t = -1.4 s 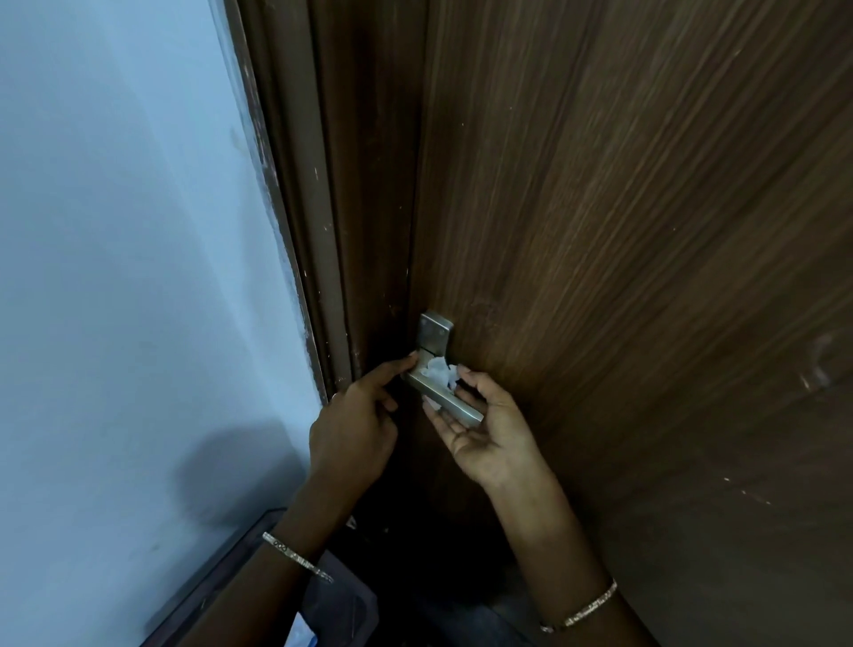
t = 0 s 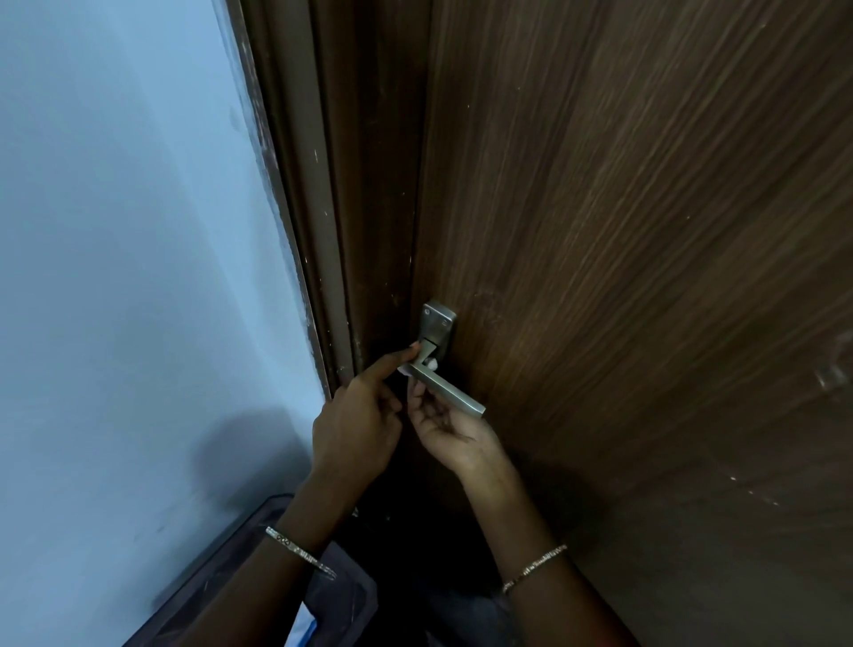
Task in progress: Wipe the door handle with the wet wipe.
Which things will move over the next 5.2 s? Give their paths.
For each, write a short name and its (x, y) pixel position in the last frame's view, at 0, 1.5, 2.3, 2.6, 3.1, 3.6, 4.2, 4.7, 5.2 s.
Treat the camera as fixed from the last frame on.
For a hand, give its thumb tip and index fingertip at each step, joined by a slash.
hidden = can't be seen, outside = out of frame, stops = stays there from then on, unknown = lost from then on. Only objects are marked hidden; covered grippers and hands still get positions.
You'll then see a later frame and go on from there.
white wet wipe: (426, 365) (398, 345) (442, 370) (459, 332) (441, 347) (442, 325) (435, 307) (438, 312) (455, 333)
right hand: (425, 383)/(418, 376) (414, 375)/(408, 365) (453, 375)/(455, 371) (482, 340)/(491, 315) (455, 355)/(459, 341) (451, 341)/(462, 314) (433, 328)/(448, 308) (438, 328)/(452, 307) (462, 345)/(465, 325)

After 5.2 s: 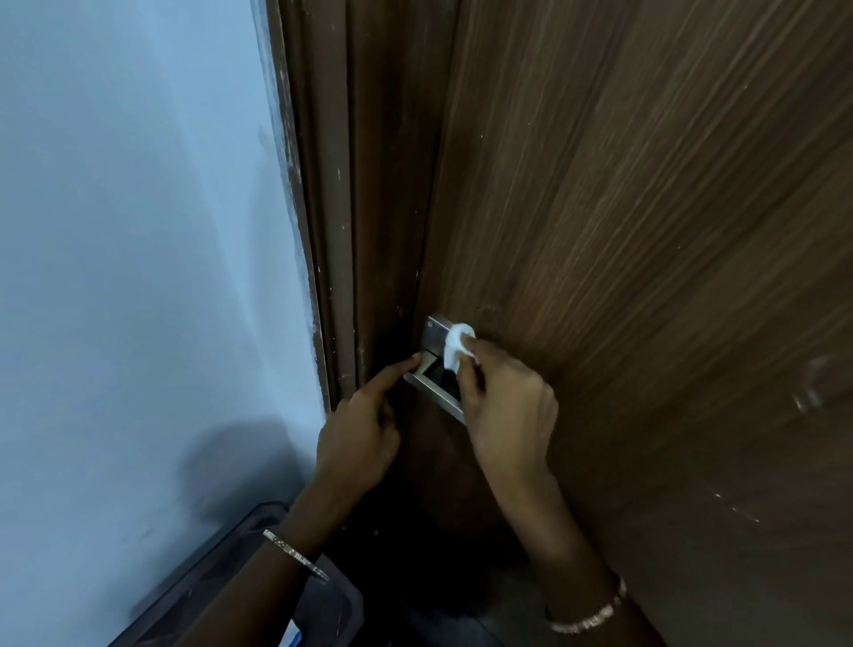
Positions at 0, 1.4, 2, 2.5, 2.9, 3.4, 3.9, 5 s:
white wet wipe: (457, 345) (414, 379) (409, 370) (400, 363) (417, 355) (423, 346) (422, 354) (422, 390)
left hand: (384, 420)/(421, 353) (406, 432)/(414, 376) (400, 371)/(396, 357) (401, 384)/(410, 379) (403, 369)/(411, 348) (405, 337)/(413, 322) (408, 342)/(417, 332) (407, 400)/(421, 398)
right hand: (463, 358)/(466, 339) (414, 395)/(415, 379) (480, 418)/(476, 403) (478, 418)/(474, 406) (478, 417)/(474, 405) (479, 419)/(476, 406) (478, 418)/(475, 407) (485, 416)/(460, 418)

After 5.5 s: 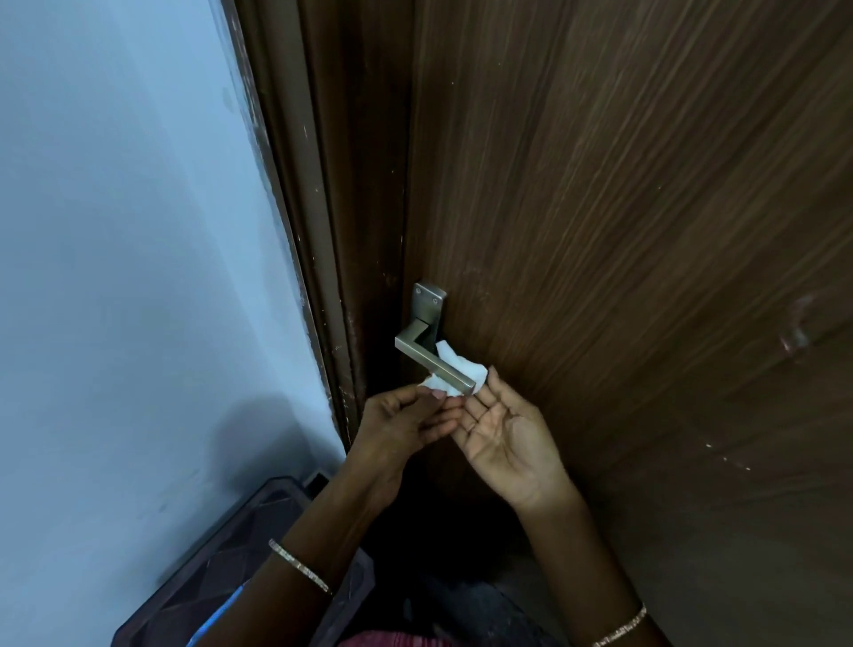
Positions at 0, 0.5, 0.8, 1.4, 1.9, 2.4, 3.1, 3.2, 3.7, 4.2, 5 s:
white wet wipe: (456, 371) (475, 380) (431, 366) (443, 374) (406, 384) (431, 347) (475, 344) (439, 347) (446, 362) (452, 366) (471, 372)
left hand: (442, 392)/(456, 390) (409, 391)/(419, 383) (377, 381)/(387, 366) (372, 376)/(384, 340) (379, 380)/(403, 327) (367, 377)/(401, 328) (375, 375)/(408, 325) (379, 372)/(407, 327) (377, 370)/(401, 327) (414, 331)/(421, 354) (416, 330)/(422, 355)
right hand: (484, 374)/(445, 374) (487, 401)/(487, 371) (440, 389)/(436, 354) (461, 408)/(454, 371) (411, 393)/(409, 387) (436, 363)/(423, 355) (496, 368)/(491, 340) (458, 369)/(442, 336) (459, 374)/(453, 356) (466, 383)/(460, 362) (466, 393)/(477, 373)

